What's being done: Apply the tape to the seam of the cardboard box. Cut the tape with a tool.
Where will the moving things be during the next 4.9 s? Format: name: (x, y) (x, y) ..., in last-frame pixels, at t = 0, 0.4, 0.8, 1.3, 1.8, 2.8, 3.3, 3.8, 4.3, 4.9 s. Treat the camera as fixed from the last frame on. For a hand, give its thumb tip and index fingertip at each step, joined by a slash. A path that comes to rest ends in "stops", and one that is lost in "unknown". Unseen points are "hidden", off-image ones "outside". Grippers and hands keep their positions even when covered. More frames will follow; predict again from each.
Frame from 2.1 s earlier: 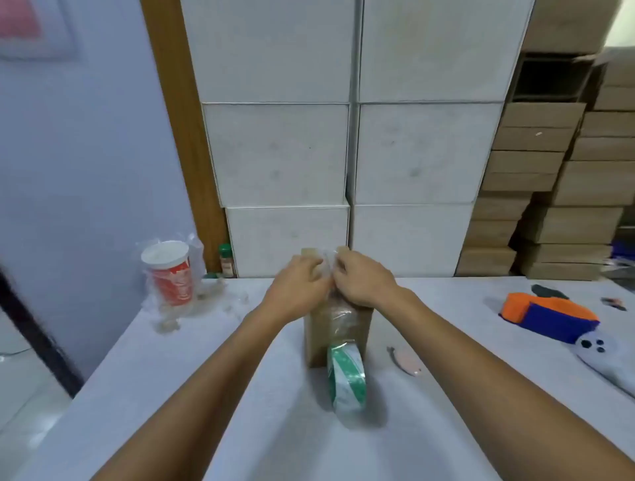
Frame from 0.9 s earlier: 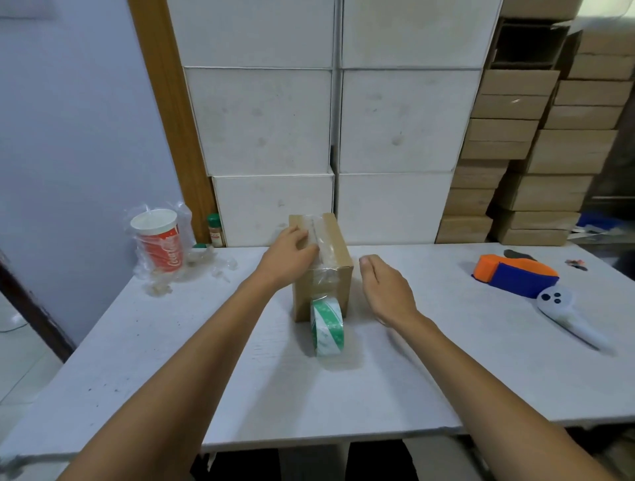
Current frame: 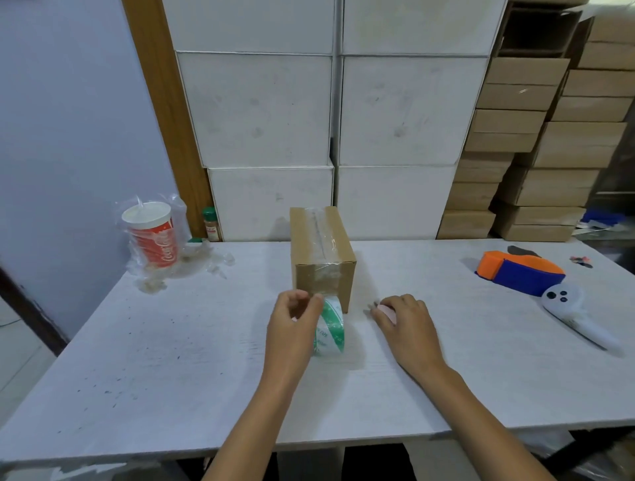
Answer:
clear tape roll with green and white core: (328, 326) (331, 327) (331, 328) (334, 331) (336, 329) (337, 328) (339, 329) (333, 328) (300, 331) (294, 342)
small pink oval cutter: (385, 312) (371, 306) (357, 298) (352, 284) (328, 264) (325, 268) (332, 272) (355, 283) (376, 303) (379, 291)
left hand: (315, 295)/(312, 295) (317, 302)/(321, 299) (326, 290)/(323, 293) (328, 283)/(333, 289) (319, 272)/(335, 281) (320, 275)/(334, 278) (319, 275)/(333, 278) (314, 274)/(326, 279) (282, 305)/(270, 282) (265, 327)/(258, 299)
right hand: (374, 307)/(379, 308) (376, 281)/(353, 304) (356, 294)/(338, 299) (348, 282)/(339, 290) (323, 265)/(325, 270) (325, 268)/(332, 273) (332, 272)/(337, 277) (354, 282)/(361, 287) (374, 305)/(376, 309) (381, 296)/(381, 293)

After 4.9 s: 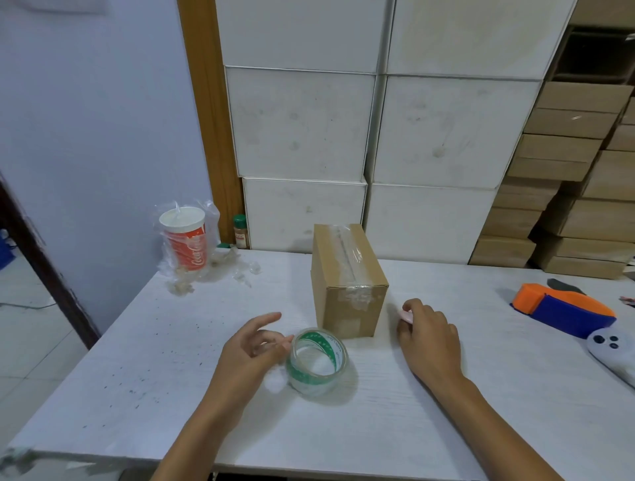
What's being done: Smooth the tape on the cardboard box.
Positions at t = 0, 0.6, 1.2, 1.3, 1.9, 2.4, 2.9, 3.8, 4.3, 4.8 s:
left hand: (288, 344)/(283, 314) (270, 363)/(276, 343) (268, 360)/(280, 328) (264, 359)/(278, 317) (361, 288)/(361, 268) (353, 294)/(354, 275) (346, 294)/(350, 268) (260, 354)/(296, 330) (282, 359)/(298, 346) (277, 350)/(284, 352)
right hand: (408, 321)/(408, 318) (404, 324)/(406, 318) (399, 322)/(407, 306) (402, 320)/(410, 302) (364, 297)/(360, 268) (365, 294)/(361, 272) (366, 292)/(362, 272) (369, 292)/(363, 272) (369, 291)/(363, 271) (328, 326)/(321, 311)

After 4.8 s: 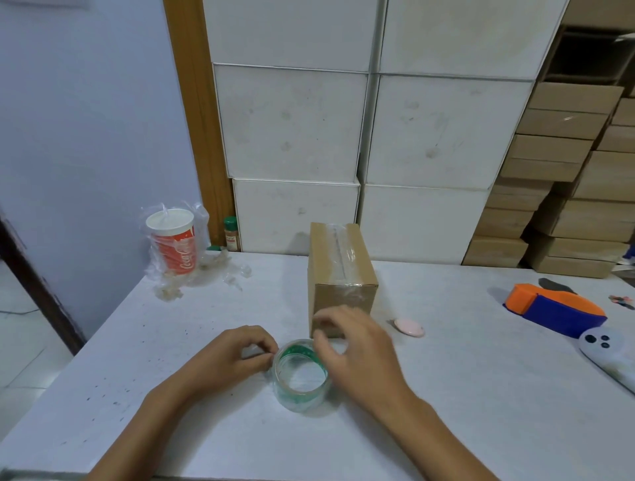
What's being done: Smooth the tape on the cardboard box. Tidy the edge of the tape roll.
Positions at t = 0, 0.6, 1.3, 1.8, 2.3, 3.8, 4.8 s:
clear tape roll with green and white core: (302, 375) (331, 374) (356, 371) (352, 363) (351, 365) stops
left hand: (269, 357)/(276, 359) (334, 337)/(338, 340) (361, 334)/(368, 338) (355, 320)/(365, 318) (355, 332)/(364, 332) (341, 329)/(339, 327) (346, 330)/(341, 317)
right hand: (321, 332)/(314, 317) (349, 351)/(348, 354) (368, 346)/(356, 342) (363, 345)/(367, 361) (362, 345)/(361, 356) (362, 334)/(369, 335) (355, 333)/(346, 315)

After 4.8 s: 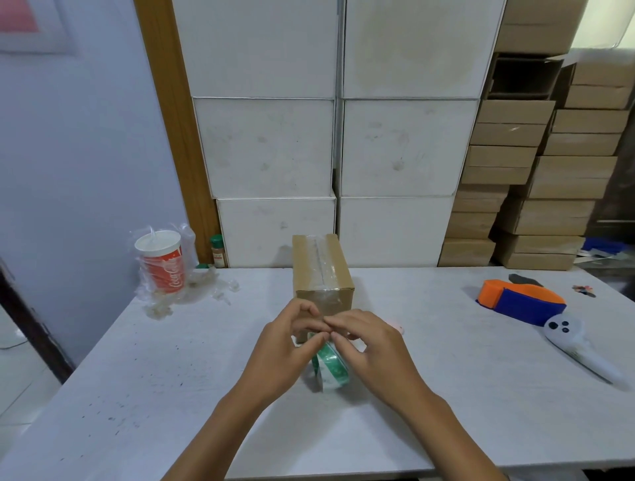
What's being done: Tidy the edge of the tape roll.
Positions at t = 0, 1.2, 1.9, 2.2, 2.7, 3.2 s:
clear tape roll with green and white core: (330, 365) (329, 367) (330, 363) (329, 364) (331, 365) (296, 373)
left hand: (325, 331)/(319, 319) (323, 336)/(327, 336) (317, 327)/(324, 318) (317, 324)/(321, 312) (309, 325)/(316, 325) (280, 356)/(285, 360)
right hand: (334, 333)/(324, 317) (336, 333)/(331, 336) (333, 319)/(323, 323) (331, 323)/(329, 322) (334, 328)/(333, 323) (282, 352)/(291, 334)

